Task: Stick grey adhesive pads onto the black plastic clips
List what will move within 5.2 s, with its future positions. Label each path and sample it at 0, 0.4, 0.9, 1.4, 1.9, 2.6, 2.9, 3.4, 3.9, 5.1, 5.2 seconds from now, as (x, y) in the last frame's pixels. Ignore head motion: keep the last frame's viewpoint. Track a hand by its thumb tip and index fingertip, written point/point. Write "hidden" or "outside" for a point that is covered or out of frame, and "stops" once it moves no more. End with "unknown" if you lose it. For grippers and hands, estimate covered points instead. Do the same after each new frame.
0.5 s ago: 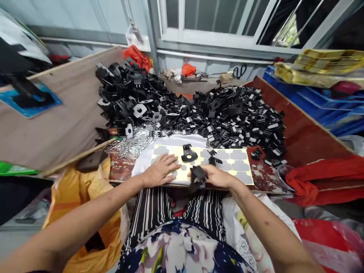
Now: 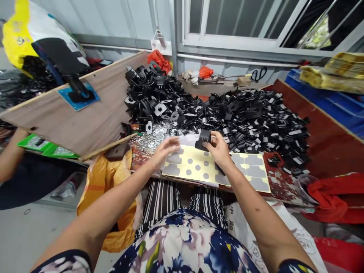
black plastic clip with hole: (201, 145) (182, 154) (183, 151) (179, 159) (187, 165) (187, 166) (186, 166) (187, 166) (186, 164) (179, 168) (180, 167)
grey adhesive pad: hidden hidden (170, 168) (187, 164) (184, 168) stops
left hand: (178, 151)/(182, 141) (182, 157)/(184, 143) (182, 149)/(183, 140) (179, 146)/(181, 145) (179, 150)/(187, 151) (180, 152)/(187, 152) (179, 152)/(186, 152) (180, 152)/(186, 152) (188, 162)/(185, 153) (189, 164)/(181, 158) (189, 163)/(181, 158)
right hand: (202, 142)/(204, 137) (177, 156)/(177, 153) (181, 176)/(173, 174) (196, 161)/(198, 156) (193, 164)/(195, 162) (192, 165)/(195, 163) (192, 164)/(194, 163) (192, 164)/(194, 163) (192, 167)/(192, 161) (196, 166)/(198, 157) (197, 164)/(197, 159)

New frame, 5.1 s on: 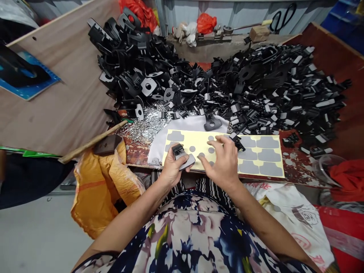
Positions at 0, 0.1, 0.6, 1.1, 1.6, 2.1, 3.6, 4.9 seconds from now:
black plastic clip with hole: (181, 155) (182, 155) (192, 164) hidden hidden hidden hidden hidden
black plastic clip with hole: (237, 145) (237, 145) (237, 145) (234, 143) (182, 133) (182, 142) (189, 168) (175, 54)
black plastic clip with hole: (212, 123) (212, 123) (212, 123) (212, 123) (212, 123) (212, 123) (212, 123) (177, 160)
grey adhesive pad: (187, 162) (187, 161) (192, 171) hidden hidden hidden hidden hidden
grey adhesive pad: hidden hidden hidden hidden (173, 152) (192, 154) (187, 176) (175, 53)
left hand: (193, 155)/(182, 147) (192, 155)/(183, 147) (198, 168)/(195, 149) (211, 141)/(209, 133) (182, 134)/(182, 122) (182, 131)/(185, 127) (193, 162)/(196, 153) (176, 163)/(183, 148)
right hand: (200, 156)/(203, 146) (201, 155)/(202, 148) (221, 161)/(217, 159) (234, 160)/(230, 151) (187, 157)/(179, 153) (201, 148)/(203, 142) (205, 147)/(204, 146) (174, 126)/(172, 119)

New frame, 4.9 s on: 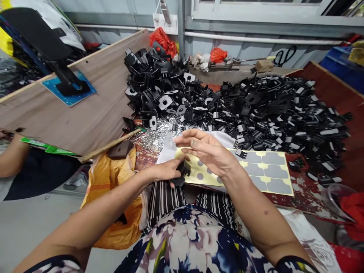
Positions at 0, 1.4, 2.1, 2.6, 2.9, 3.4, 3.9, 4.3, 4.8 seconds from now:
yellow sheet of grey adhesive pads: (233, 170) (233, 170) (233, 170) (225, 167) (185, 157) (181, 158) (180, 158) (182, 161) (185, 156)
black plastic clip with hole: (182, 172) (188, 160) (183, 160) (177, 162) hidden hidden hidden hidden hidden
black plastic clip with hole: hidden hidden hidden hidden hidden hidden hidden (273, 94) (219, 151)
grey adhesive pad: (169, 142) (188, 165) (187, 168) (179, 170) hidden hidden hidden hidden hidden
left hand: (183, 175)/(190, 161) (186, 156)/(186, 147) (193, 159)/(183, 151) (187, 163)/(186, 151) (175, 86)/(175, 82) (190, 153)/(192, 149) (189, 155)/(189, 150) (191, 151)/(189, 153) (188, 145)/(189, 138)
right hand: (189, 141)/(187, 135) (198, 160)/(200, 159) (195, 166)/(192, 160) (219, 184)/(213, 170) (180, 174)/(178, 160) (203, 149)/(198, 146) (238, 103)/(230, 102) (276, 99)/(282, 97) (223, 158)/(224, 155)

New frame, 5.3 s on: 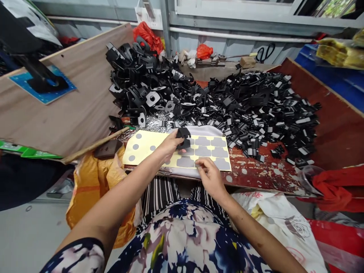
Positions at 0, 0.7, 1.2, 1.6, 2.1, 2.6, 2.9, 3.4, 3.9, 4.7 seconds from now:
black plastic clip with hole: (183, 139) (190, 148) (192, 154) (192, 154) (191, 153) (186, 152) (192, 155) (174, 158) (174, 159) hidden
grey adhesive pad: (185, 162) (199, 162) (194, 159) (193, 160) (192, 161) (190, 160) (191, 161) (178, 163) (170, 168) hidden
left hand: (188, 140)/(186, 134) (189, 138)/(193, 138) (187, 142)/(195, 142) (187, 142)/(195, 143) (196, 155)/(191, 145) (193, 156)/(187, 144) (191, 156)/(189, 147) (177, 156)/(176, 153) (178, 153)/(179, 144) (189, 141)/(182, 120)
right hand: (197, 167)/(194, 165) (208, 159)/(212, 152) (204, 156)/(206, 152) (202, 156)/(204, 153) (200, 158)/(200, 153) (199, 158)/(200, 152) (201, 157)/(199, 155) (193, 164)/(190, 166) (191, 162)/(186, 149) (209, 117)/(211, 109)

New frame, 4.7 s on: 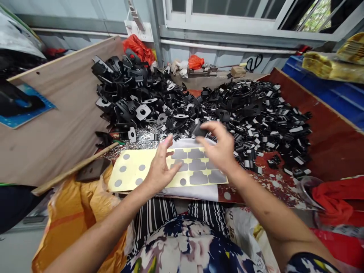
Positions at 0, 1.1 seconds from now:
black plastic clip: (200, 130) (184, 189)
left hand: (181, 161)/(174, 137) (181, 191)/(189, 185)
right hand: (202, 134)/(204, 126) (175, 166)/(169, 163)

